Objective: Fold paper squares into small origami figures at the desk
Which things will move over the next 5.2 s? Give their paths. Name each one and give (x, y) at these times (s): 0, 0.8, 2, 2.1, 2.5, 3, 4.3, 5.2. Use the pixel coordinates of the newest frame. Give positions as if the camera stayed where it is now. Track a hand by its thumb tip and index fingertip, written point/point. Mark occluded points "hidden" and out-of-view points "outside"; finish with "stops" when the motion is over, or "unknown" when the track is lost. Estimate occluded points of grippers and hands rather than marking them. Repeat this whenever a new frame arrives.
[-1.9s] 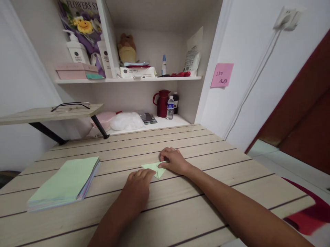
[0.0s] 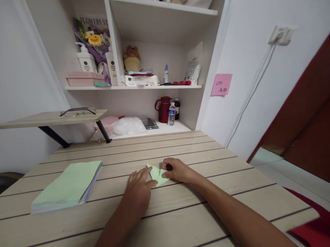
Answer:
folded light green origami paper: (157, 176) (151, 162) (159, 176) (159, 176) (161, 177) (160, 174) (160, 181) (165, 190)
left hand: (146, 190)/(158, 184) (149, 168)/(147, 171) (154, 172)/(149, 186) (154, 173)/(150, 187) (153, 174)/(148, 188) (152, 172)/(148, 185) (152, 170)/(149, 162) (147, 183)/(162, 183)
right hand: (163, 177)/(164, 173) (157, 167)/(161, 167) (163, 167)/(156, 156) (165, 166)/(157, 154) (162, 173)/(155, 160) (162, 170)/(155, 166) (167, 174)/(164, 170) (169, 184)/(157, 177)

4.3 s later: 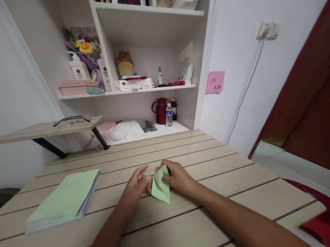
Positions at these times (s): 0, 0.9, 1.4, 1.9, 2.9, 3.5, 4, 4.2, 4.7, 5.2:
folded light green origami paper: (161, 186) (167, 195) (168, 196) (169, 201) (167, 201) (169, 200) (168, 199) stops
left hand: (152, 176)/(148, 166) (147, 189)/(163, 188) (149, 193)/(163, 192) (159, 199)/(168, 195) (166, 204)/(166, 193) (161, 196)/(163, 194) (159, 199)/(162, 198) (159, 199)/(162, 197) (162, 193)/(161, 193) (151, 202)/(156, 190)
right hand: (167, 178)/(163, 174) (170, 188)/(157, 182) (172, 180)/(170, 181) (174, 194)/(168, 189) (174, 197)/(166, 193) (182, 213)/(165, 188) (171, 191)/(166, 187) (171, 196)/(168, 192) (169, 192)/(168, 192) (171, 199)/(169, 196)

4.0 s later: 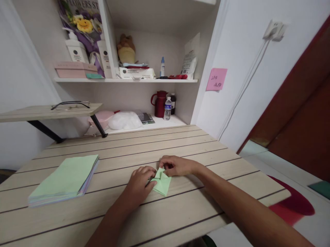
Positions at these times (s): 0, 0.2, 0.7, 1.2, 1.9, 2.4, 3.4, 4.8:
left hand: (154, 183)/(157, 182) (154, 183)/(156, 181) (157, 178)/(156, 178) (146, 185)/(151, 175) (150, 179)/(151, 182) (150, 191)/(152, 182) (150, 180)/(151, 175) (148, 186)/(160, 179)
right hand: (165, 177)/(161, 173) (165, 180)/(163, 177) (164, 176)/(162, 176) (165, 183)/(163, 180) (164, 175)/(166, 177) (165, 179)/(165, 175) (167, 176)/(160, 168) (164, 178)/(165, 176)

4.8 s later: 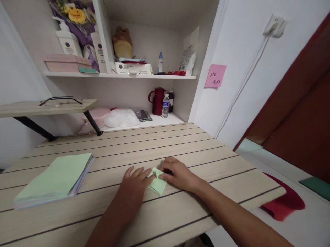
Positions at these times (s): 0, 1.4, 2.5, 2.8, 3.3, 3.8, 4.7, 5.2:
folded light green origami paper: (157, 181) (154, 180) (160, 168) (151, 178) (158, 187) (159, 183) (154, 176) (156, 175)
left hand: (143, 185)/(157, 178) (127, 195)/(145, 181) (134, 160)/(142, 160) (146, 172)/(145, 168) (155, 176)/(158, 171) (157, 192)/(158, 181) (144, 181)/(148, 184) (150, 176)/(151, 179)
right hand: (160, 177)/(161, 175) (157, 191)/(151, 177) (159, 161)/(162, 162) (152, 170)/(156, 174) (168, 181)/(162, 183) (164, 186)/(159, 180) (162, 179)/(158, 177) (160, 181)/(159, 178)

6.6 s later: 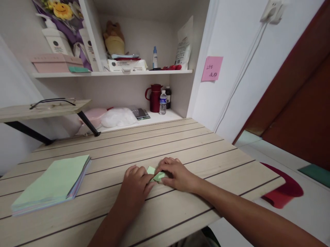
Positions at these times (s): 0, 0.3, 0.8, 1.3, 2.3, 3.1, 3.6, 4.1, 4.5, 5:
folded light green origami paper: (156, 174) (153, 173) (152, 173) (152, 173) (151, 176) (149, 176) (149, 174) (144, 145) (142, 153) (145, 152)
left hand: (153, 182)/(155, 180) (146, 181)/(149, 180) (143, 177)/(143, 183) (143, 179)/(143, 182) (143, 181)/(143, 187) (145, 189)/(150, 180) (143, 180)/(145, 185) (131, 140)/(145, 142) (146, 149)/(147, 153) (146, 151)/(149, 151)
right hand: (160, 184)/(156, 175) (158, 175)/(158, 174) (158, 173)/(160, 174) (159, 173)/(161, 173) (159, 174)/(162, 173) (161, 175)/(151, 174) (154, 184)/(151, 175) (146, 149)/(150, 154) (146, 159)/(150, 164) (148, 151)/(152, 158)

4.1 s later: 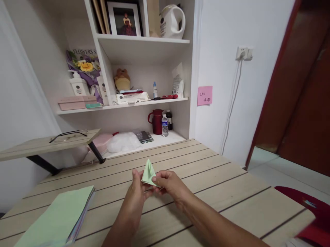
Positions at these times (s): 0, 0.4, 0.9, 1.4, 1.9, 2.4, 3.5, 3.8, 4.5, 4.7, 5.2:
folded light green origami paper: (149, 174) (147, 183) (150, 182) (157, 185) (158, 185) (154, 185) (152, 190) (151, 195) (151, 182) (151, 185) (151, 188)
left hand: (136, 169)/(150, 170) (151, 179)/(152, 182) (151, 181)/(154, 180) (151, 179)/(157, 177) (155, 182)/(155, 185) (151, 180)/(154, 177) (151, 180)/(150, 183) (150, 180)/(149, 187) (148, 180)/(149, 182) (149, 179)/(153, 183) (150, 181)/(156, 183)
right hand: (151, 178)/(155, 184) (151, 190)/(156, 195) (152, 180)/(157, 188) (156, 176)/(161, 184) (157, 178)/(160, 183) (156, 178)/(153, 180) (152, 188)/(160, 194) (149, 193)/(158, 197) (157, 175)/(155, 182) (157, 183)/(154, 172) (153, 197)/(151, 177)

